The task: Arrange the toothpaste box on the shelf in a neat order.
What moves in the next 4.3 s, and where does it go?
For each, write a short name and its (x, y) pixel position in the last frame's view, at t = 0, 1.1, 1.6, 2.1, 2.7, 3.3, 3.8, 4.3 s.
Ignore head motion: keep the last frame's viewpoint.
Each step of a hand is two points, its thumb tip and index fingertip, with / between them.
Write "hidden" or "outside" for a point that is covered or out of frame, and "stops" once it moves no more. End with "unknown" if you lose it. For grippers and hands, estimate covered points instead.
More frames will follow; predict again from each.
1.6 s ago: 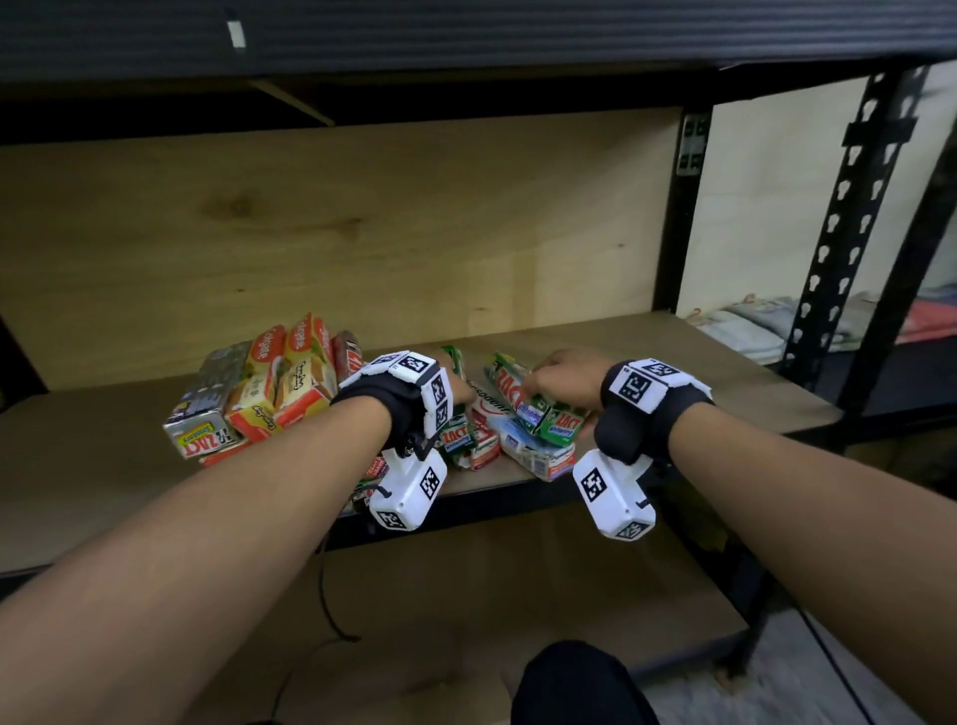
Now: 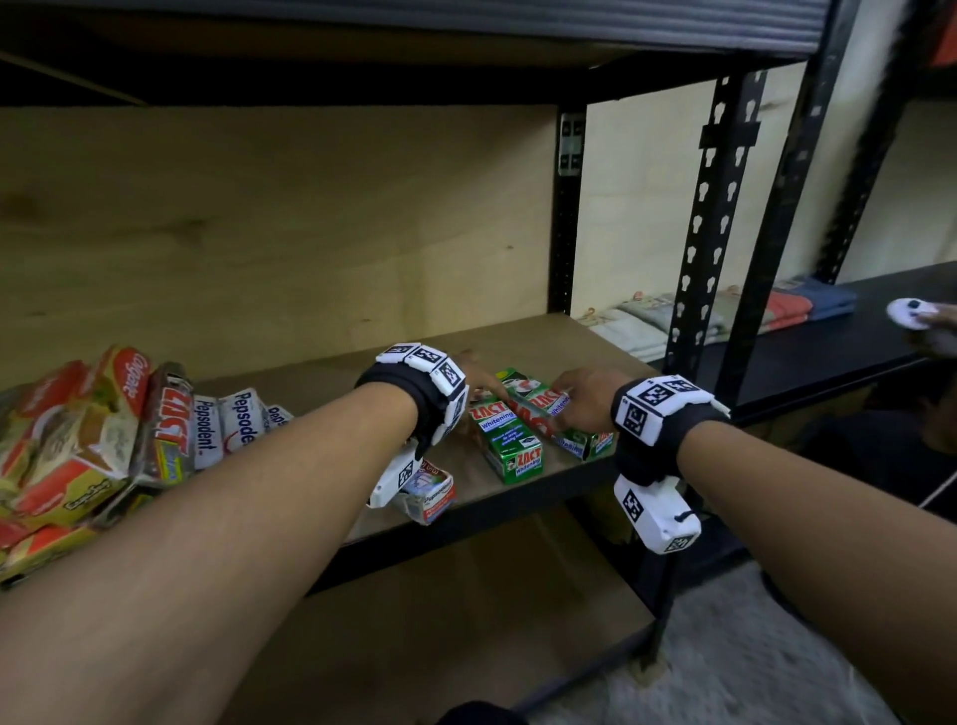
green Zact toothpaste box: (504, 437) (500, 448) (499, 426) (493, 407) (494, 400) (471, 412) (448, 419) (412, 430)
green Zact toothpaste box: (550, 411) (501, 410) (500, 393) (492, 380) (487, 374) (456, 382) (434, 389) (403, 400)
silver Zact toothpaste box: (167, 426) (167, 426) (167, 426) (167, 426) (167, 426) (167, 426) (167, 426) (155, 445)
left hand: (484, 411)/(489, 381) (455, 445)/(481, 406) (454, 440)/(479, 386) (464, 425)/(481, 378) (482, 410)/(474, 367) (347, 371)/(337, 359) (119, 370)/(133, 337) (55, 415)/(29, 434)
right hand: (549, 418)/(560, 391) (542, 476)/(520, 417) (571, 443)/(516, 384) (560, 416)/(505, 371) (549, 402)/(493, 359) (472, 396)/(457, 354) (233, 433)/(238, 419) (120, 434)/(165, 445)

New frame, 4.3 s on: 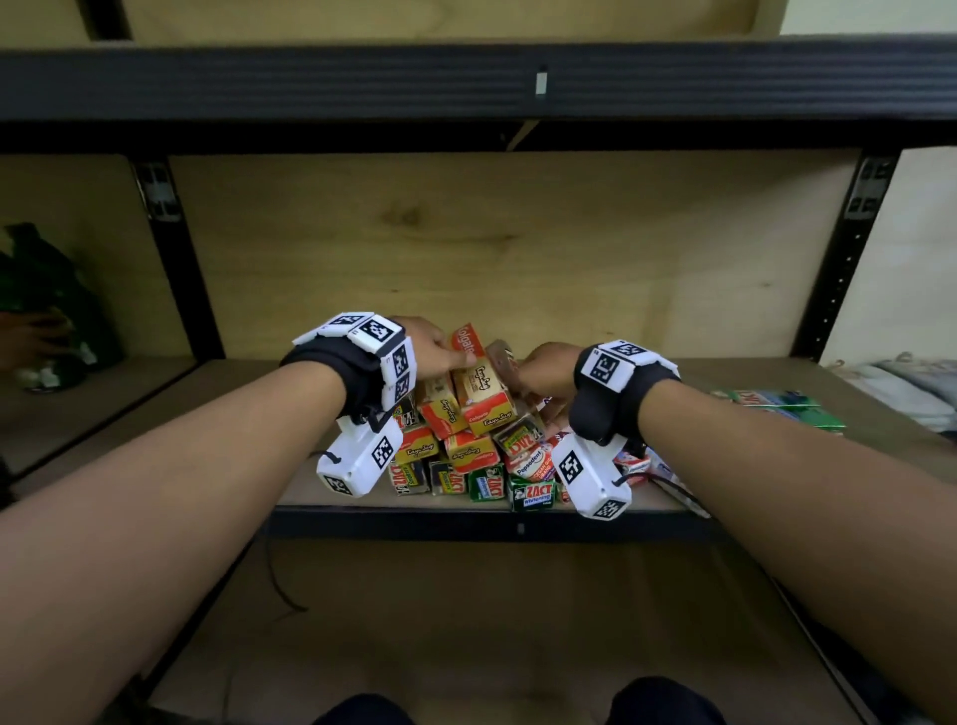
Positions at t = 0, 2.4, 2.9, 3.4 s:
red and yellow Colgate box: (478, 383) hidden (643, 415) (643, 415)
red and yellow Colgate box: (440, 407) (440, 407) (456, 411) (472, 415)
silver Zact toothpaste box: (511, 396) (709, 440) hidden hidden
white and red Pepsodent box: (531, 454) (531, 454) (531, 454) (517, 415)
right hand: (500, 382)/(517, 398) (697, 415)/(696, 412) (621, 372)/(624, 387) (488, 431)/(523, 421)

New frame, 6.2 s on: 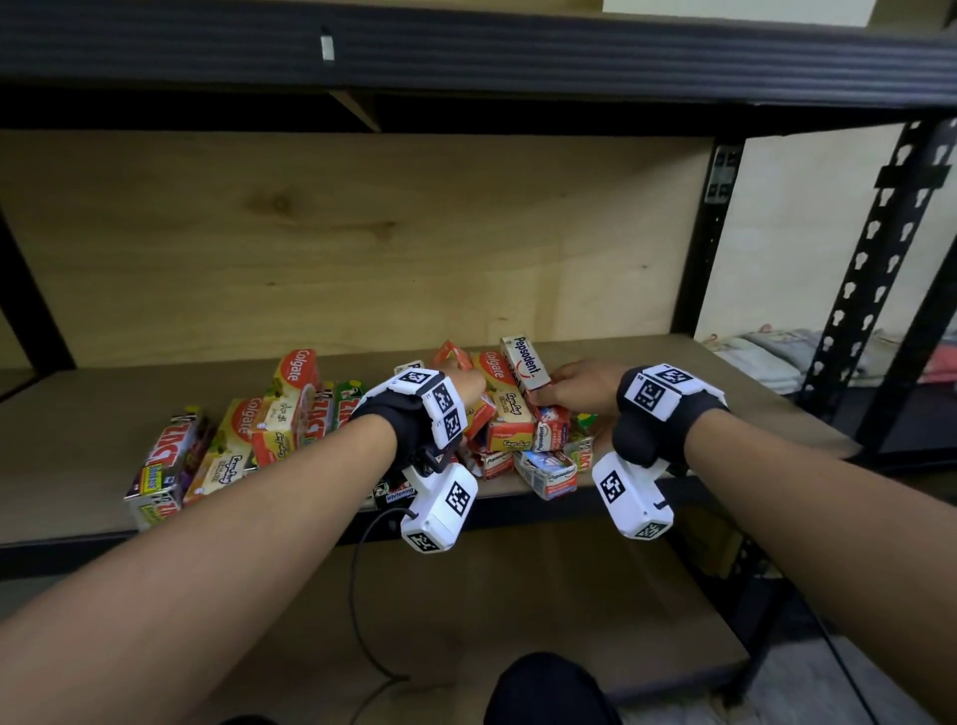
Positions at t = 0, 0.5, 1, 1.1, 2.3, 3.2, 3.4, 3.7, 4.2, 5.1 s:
green Zact toothpaste box: (347, 404) (347, 404) (347, 404) (347, 404) (200, 417) (158, 413) (153, 402) (146, 401) (127, 392) (461, 320)
green Zact toothpaste box: (379, 482) (379, 482) (379, 482) (379, 482) (379, 482) (379, 482) (379, 482) (349, 464) (327, 452) (626, 346)
red and cream Colgate box: (287, 404) (287, 404) hidden hidden (269, 394) hidden hidden hidden hidden (254, 397)
right hand: (522, 398)/(539, 395) (520, 402)/(532, 398) (513, 379)/(534, 373) (494, 373)/(514, 366) (315, 433)/(340, 410) (322, 381)/(342, 356) (377, 400)/(391, 399) (351, 469)/(384, 467) (346, 445)/(372, 443) (685, 369)/(653, 334)

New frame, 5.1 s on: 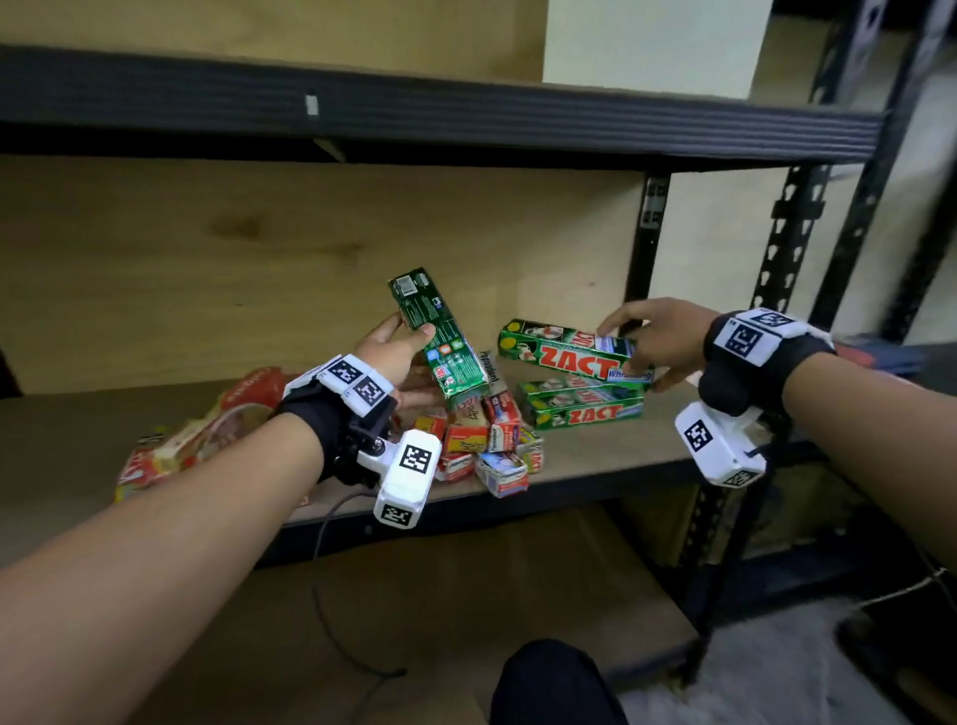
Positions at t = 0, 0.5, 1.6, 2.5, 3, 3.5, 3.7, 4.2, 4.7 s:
green Zact toothpaste box: (438, 333) (493, 332) (538, 313) (630, 434) (623, 447) stops
green Zact toothpaste box: (574, 353) (624, 424) (653, 390) (653, 390) (643, 402) (628, 409) (620, 410) (600, 419) (600, 419)
left hand: (441, 330)/(412, 317) (498, 327)/(467, 312) (541, 325)/(520, 304) (591, 452)/(580, 407) (588, 468)/(589, 414) (590, 465)/(588, 419) (594, 460)/(592, 415) (576, 379)/(549, 380) (578, 399)/(545, 396)
right hand: (627, 372)/(599, 344) (672, 435)/(631, 415) (584, 342)/(563, 370) (681, 449)/(669, 411) (669, 452)/(648, 396) (669, 446)/(642, 405) (670, 446)/(641, 405) (628, 407)/(619, 389) (623, 400)/(615, 382)

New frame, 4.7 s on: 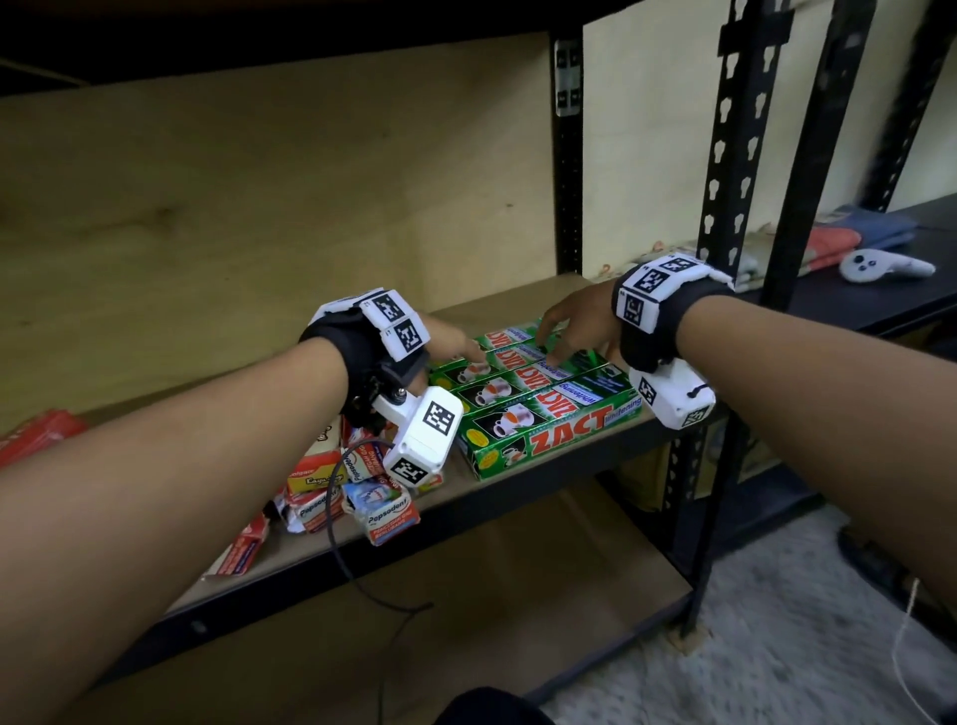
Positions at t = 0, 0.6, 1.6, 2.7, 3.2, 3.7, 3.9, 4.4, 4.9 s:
red and yellow Colgate box: (265, 410) (265, 410) (265, 410) (265, 410) (265, 410) (265, 410) (265, 410) (251, 434) (238, 434)
white and red Pepsodent box: (346, 372) (346, 372) (346, 372) (346, 372) (346, 372) (346, 372) (346, 372) (348, 397) (351, 399)
left hand: (487, 369)/(452, 369) (466, 364)/(445, 369) (456, 363)/(438, 372) (506, 450)/(505, 388) (495, 407)/(491, 378) (275, 407)/(284, 392) (270, 459)/(282, 425) (277, 436)/(283, 403) (266, 441)/(259, 398)
right hand: (547, 359)/(540, 333) (523, 361)/(520, 330) (530, 360)/(523, 337) (589, 428)/(543, 369) (565, 425)/(549, 370) (422, 388)/(424, 371) (347, 414)/(361, 377) (325, 427)/(363, 376) (340, 435)/(360, 390)

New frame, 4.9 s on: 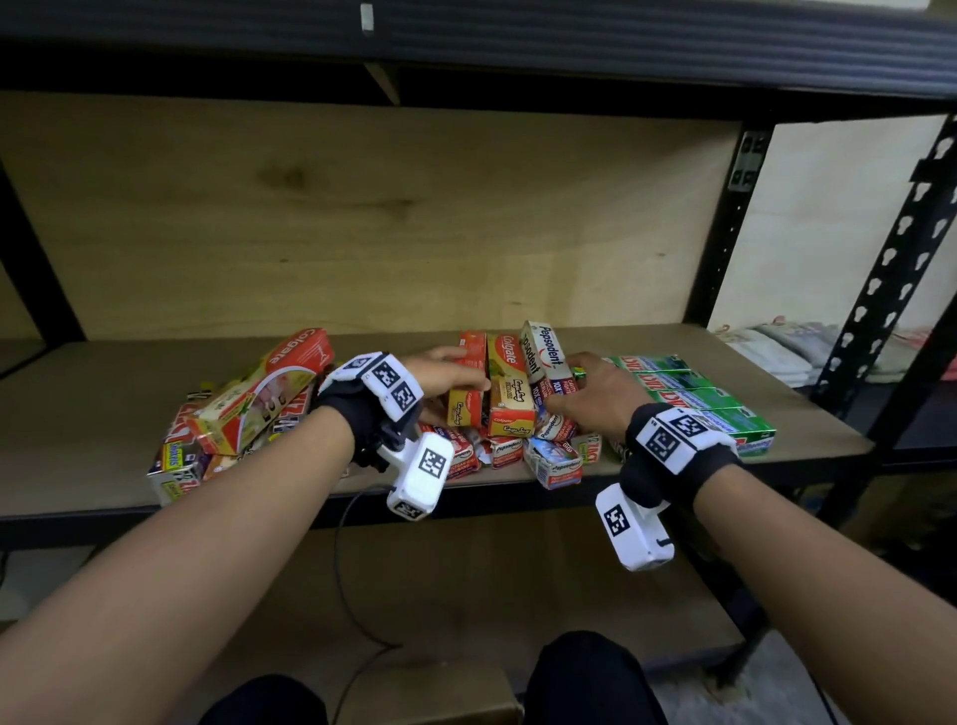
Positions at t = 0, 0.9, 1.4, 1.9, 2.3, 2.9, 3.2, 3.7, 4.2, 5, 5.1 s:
red and yellow Colgate box: (510, 384) (510, 384) (510, 384) (510, 384) (510, 384) (510, 384) (504, 382) (491, 375) (448, 331) (164, 360) (155, 382)
red and yellow Colgate box: (468, 380) (336, 370) (298, 391) (267, 384) (263, 392) stops
silver Zact toothpaste box: (585, 439) (585, 439) (585, 439) (585, 439) (585, 439) (585, 439) (557, 403) (562, 402) (530, 355) (265, 356) (260, 359)
white and red Pepsodent box: (549, 377) (515, 331) (346, 371) (307, 387) (316, 403) stops
left hand: (495, 389)/(479, 359) (338, 391)/(341, 343) (295, 403)/(300, 362) (269, 390)/(278, 370) (297, 370)/(302, 366) (492, 376)/(475, 375) (542, 389)/(504, 385) (510, 388)/(491, 393) (458, 352)/(442, 351) (164, 365)/(138, 342) (157, 388)/(136, 363)
right hand: (543, 400)/(554, 373) (524, 351)/(527, 340) (351, 392)/(358, 373) (291, 395)/(314, 383) (349, 384)/(359, 369) (561, 391)/(566, 384) (548, 423)/(566, 396) (570, 406)/(577, 394) (545, 361)/(546, 344) (279, 356)/(291, 348) (273, 358)/(291, 354)

